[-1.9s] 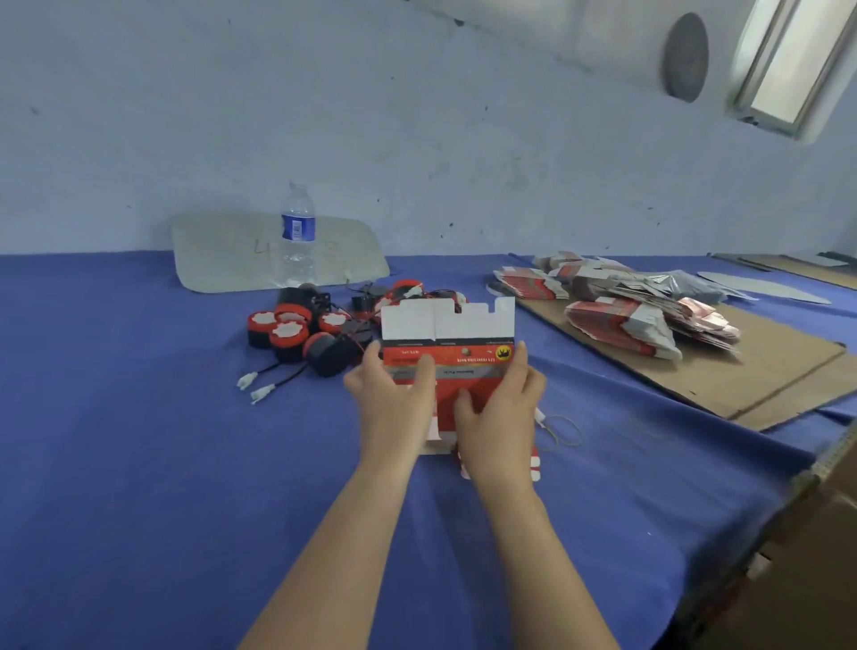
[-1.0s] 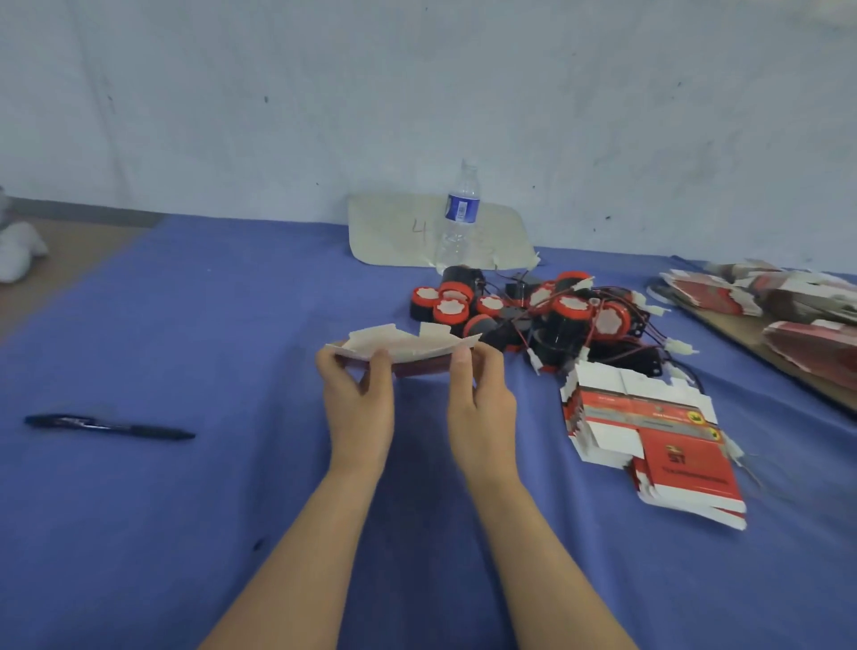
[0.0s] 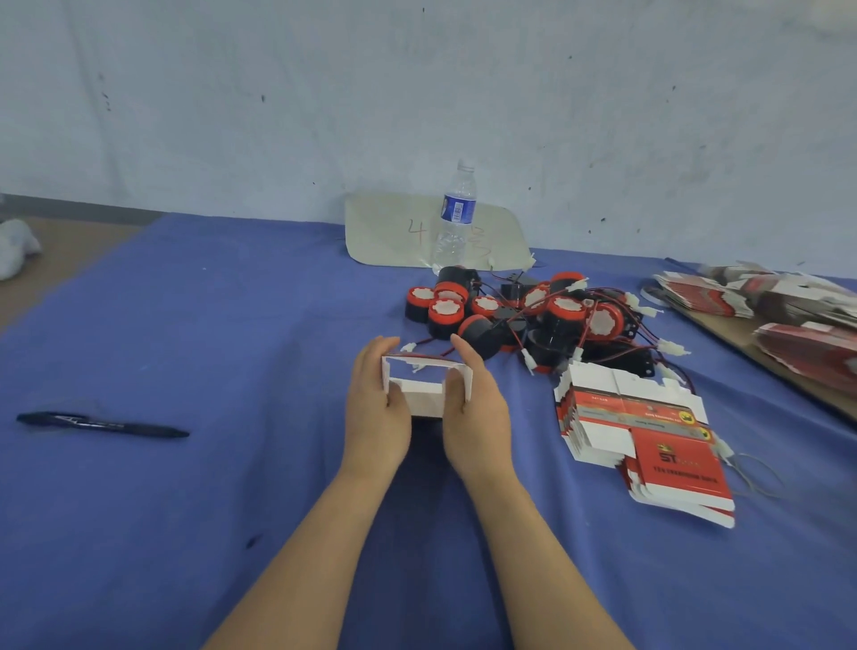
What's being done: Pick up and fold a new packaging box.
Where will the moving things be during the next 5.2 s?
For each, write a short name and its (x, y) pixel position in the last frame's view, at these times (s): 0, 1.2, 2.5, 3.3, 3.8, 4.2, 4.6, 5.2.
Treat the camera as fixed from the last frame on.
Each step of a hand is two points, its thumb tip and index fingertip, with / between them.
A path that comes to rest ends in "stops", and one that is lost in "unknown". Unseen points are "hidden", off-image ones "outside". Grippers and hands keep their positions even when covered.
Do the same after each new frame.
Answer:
red and white packaging box: (426, 385) (456, 377) (430, 362) (456, 360) (443, 353) (448, 366) (448, 367) (441, 336)
left hand: (384, 378)/(395, 336) (440, 367)/(443, 327) (391, 361)/(414, 316) (427, 352)/(451, 314) (401, 346)/(423, 333) (418, 353)/(414, 315) (431, 367)/(424, 325) (417, 329)/(425, 321)
right hand: (454, 369)/(454, 332) (455, 371)/(462, 346) (433, 371)/(438, 338) (452, 356)/(468, 344) (449, 363)/(460, 327) (455, 363)/(459, 350) (449, 367)/(464, 334) (440, 375)/(465, 318)

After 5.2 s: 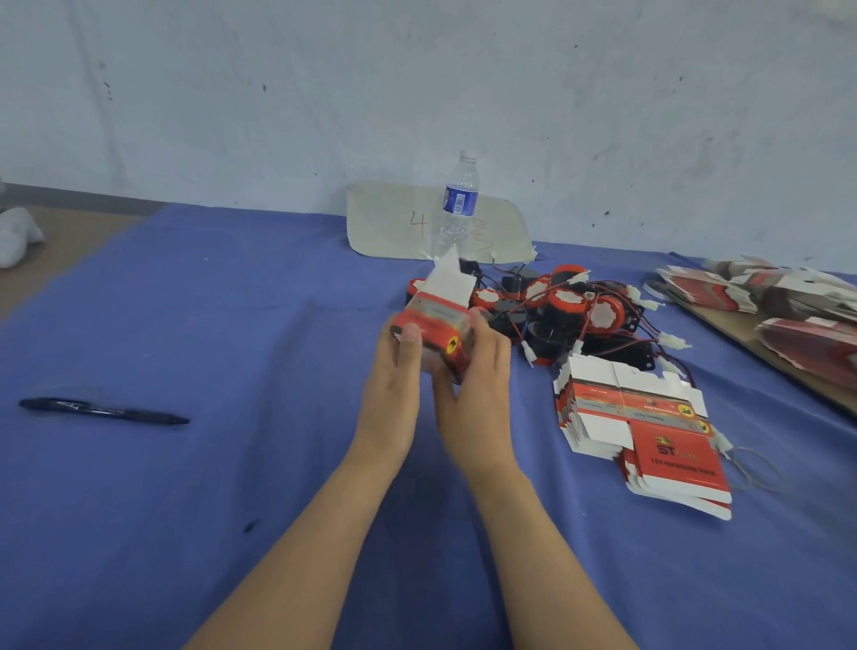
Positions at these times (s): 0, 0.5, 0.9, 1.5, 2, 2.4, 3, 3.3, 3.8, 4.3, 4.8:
red and white packaging box: (439, 326) (419, 370) (415, 367) (419, 392) (420, 392) (429, 400) (437, 401) (435, 407) (454, 369) (407, 385) (450, 368)
left hand: (415, 318)/(424, 311) (373, 339)/(396, 367) (395, 356)/(393, 348) (384, 371)/(397, 355) (388, 327)/(403, 342) (396, 360)/(418, 355) (433, 352)/(433, 354) (418, 339)/(425, 354) (390, 329)/(432, 347) (366, 328)/(425, 334) (402, 354)/(419, 336)
right hand: (438, 365)/(464, 309) (386, 419)/(390, 406) (398, 406)/(391, 420) (428, 386)/(434, 361) (443, 396)/(429, 347) (443, 359)/(426, 340) (447, 344)/(443, 345) (451, 340)/(446, 366) (518, 329)/(510, 350) (433, 394)/(412, 371) (485, 349)/(480, 336)

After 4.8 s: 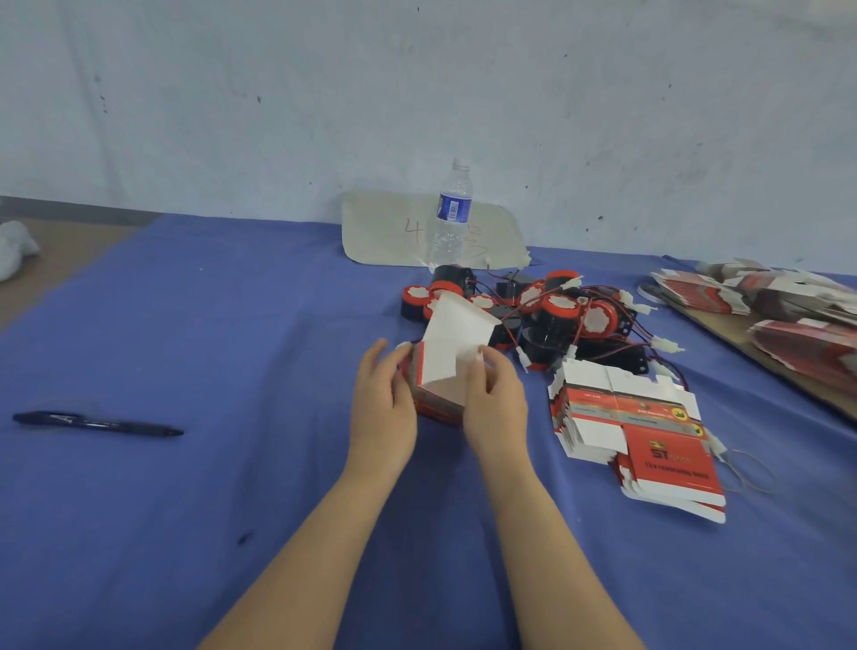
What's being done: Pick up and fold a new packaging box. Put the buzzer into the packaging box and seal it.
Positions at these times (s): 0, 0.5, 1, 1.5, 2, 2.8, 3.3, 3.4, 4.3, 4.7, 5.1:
red and white packaging box: (445, 375) (444, 393) (443, 398) (419, 395) (393, 371) (417, 369) (428, 388) (426, 387) (453, 397) (439, 390) (436, 387)
red and black wired buzzer: (475, 334) (475, 334) (475, 334) (475, 334) (475, 334) (530, 296) (441, 384) (440, 386) (434, 381) (431, 378) (425, 375)
left hand: (397, 362)/(413, 343) (382, 370)/(399, 379) (420, 366)/(409, 381) (359, 381)/(360, 360) (418, 379)/(391, 356) (431, 401)/(379, 335) (448, 412)/(381, 325) (447, 411)/(365, 319) (428, 400)/(451, 377) (425, 394)/(441, 369) (426, 390)/(440, 359)
right hand: (478, 356)/(474, 343) (498, 380)/(497, 370) (497, 367)/(473, 376) (463, 366)/(459, 406) (451, 348)/(442, 358) (494, 279)/(542, 277) (432, 368)/(438, 366) (437, 369)/(443, 369) (502, 352)/(506, 325) (455, 356)/(447, 361) (447, 347)/(436, 379)

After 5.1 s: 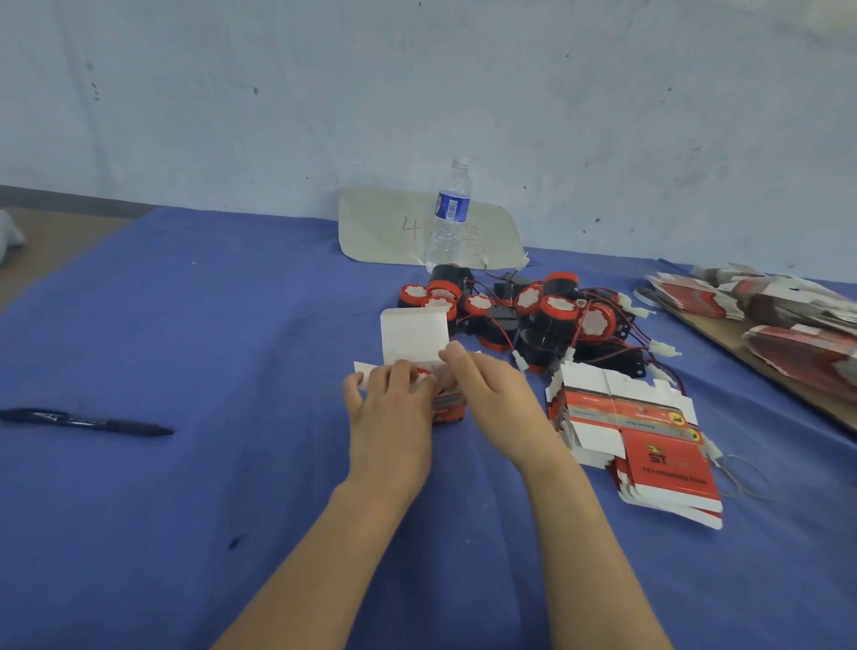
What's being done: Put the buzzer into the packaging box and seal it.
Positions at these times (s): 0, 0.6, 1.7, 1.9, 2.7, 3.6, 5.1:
red and white packaging box: (434, 389) (434, 387) (426, 375) (424, 375) (437, 368) (440, 380) (428, 382)
left hand: (423, 391)/(438, 359) (418, 399)/(442, 355) (446, 399)/(455, 383) (442, 393)/(453, 378) (422, 377)/(405, 316) (434, 389)/(441, 366) (430, 398)/(408, 334)
right hand: (446, 348)/(434, 380) (485, 369)/(462, 359) (454, 363)/(439, 361) (456, 364)/(453, 359) (450, 369)/(441, 368) (449, 375)/(443, 389) (448, 374)/(446, 362)

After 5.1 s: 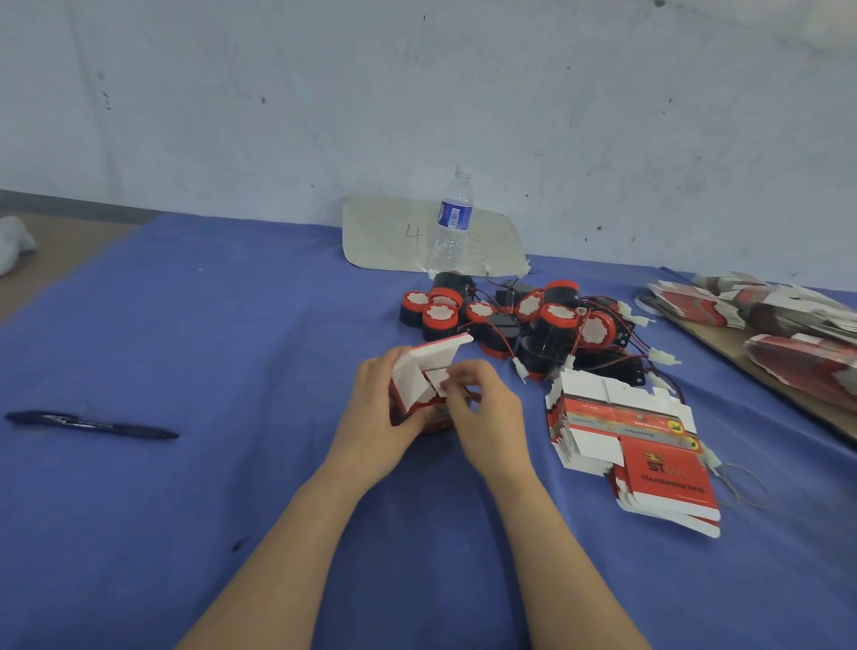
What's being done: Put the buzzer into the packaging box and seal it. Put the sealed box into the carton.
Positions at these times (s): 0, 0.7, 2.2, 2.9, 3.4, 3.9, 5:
red and white packaging box: (428, 389) (434, 399) (425, 397) (421, 397) (542, 339) hidden hidden
red and white packaging box: (633, 438) (633, 438) (633, 438) (633, 438) (633, 438) (633, 438) (635, 390)
left hand: (430, 405)/(409, 341) (424, 394)/(427, 368) (409, 391)/(369, 359) (408, 389)/(370, 364) (526, 320)/(493, 278) unknown
right hand: (449, 381)/(447, 369) (451, 390)/(448, 366) (462, 382)/(445, 367) (448, 383)/(423, 383) (584, 349)/(575, 317) unknown

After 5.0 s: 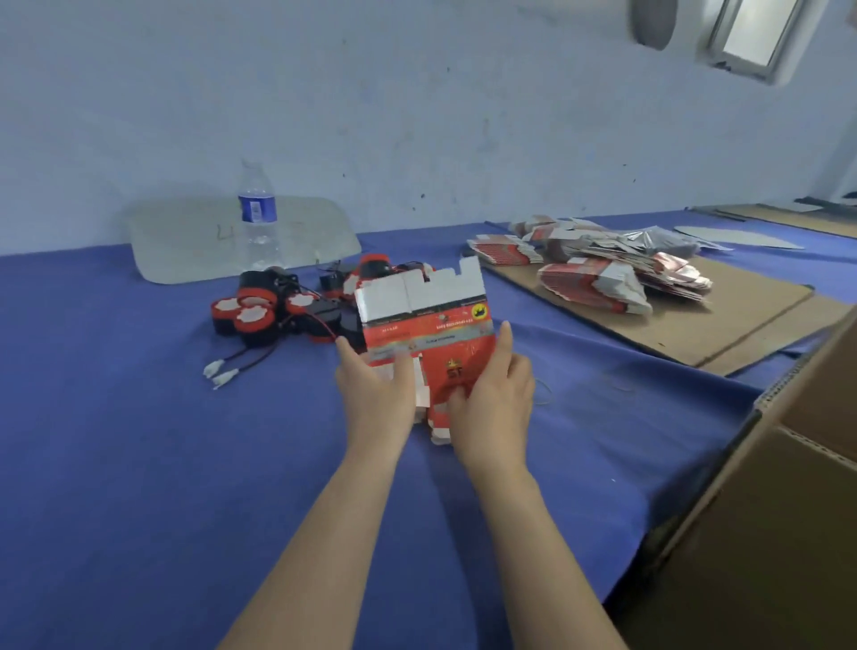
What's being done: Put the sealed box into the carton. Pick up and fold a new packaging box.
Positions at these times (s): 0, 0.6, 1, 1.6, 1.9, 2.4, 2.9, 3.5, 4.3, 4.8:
red and white packaging box: (428, 342) (183, 358) (208, 369) (225, 376) (189, 389) (203, 405) (198, 404) (204, 414) (241, 399) (249, 403)
left hand: (402, 350)/(363, 329) (151, 338)/(139, 331) (182, 362)/(148, 347) (164, 372)/(164, 341) (159, 388)/(146, 361) (163, 401)/(159, 365) (134, 396)/(165, 362) (121, 385)/(115, 372) (197, 405)/(188, 369) (203, 411)/(198, 387)
right hand: (465, 384)/(509, 320) (203, 327)/(202, 312) (225, 355)/(203, 323) (256, 371)/(234, 324) (178, 369)/(183, 327) (215, 400)/(163, 380) (183, 404)/(176, 364) (201, 372)/(185, 382) (255, 368)/(256, 370) (268, 395)/(277, 352)

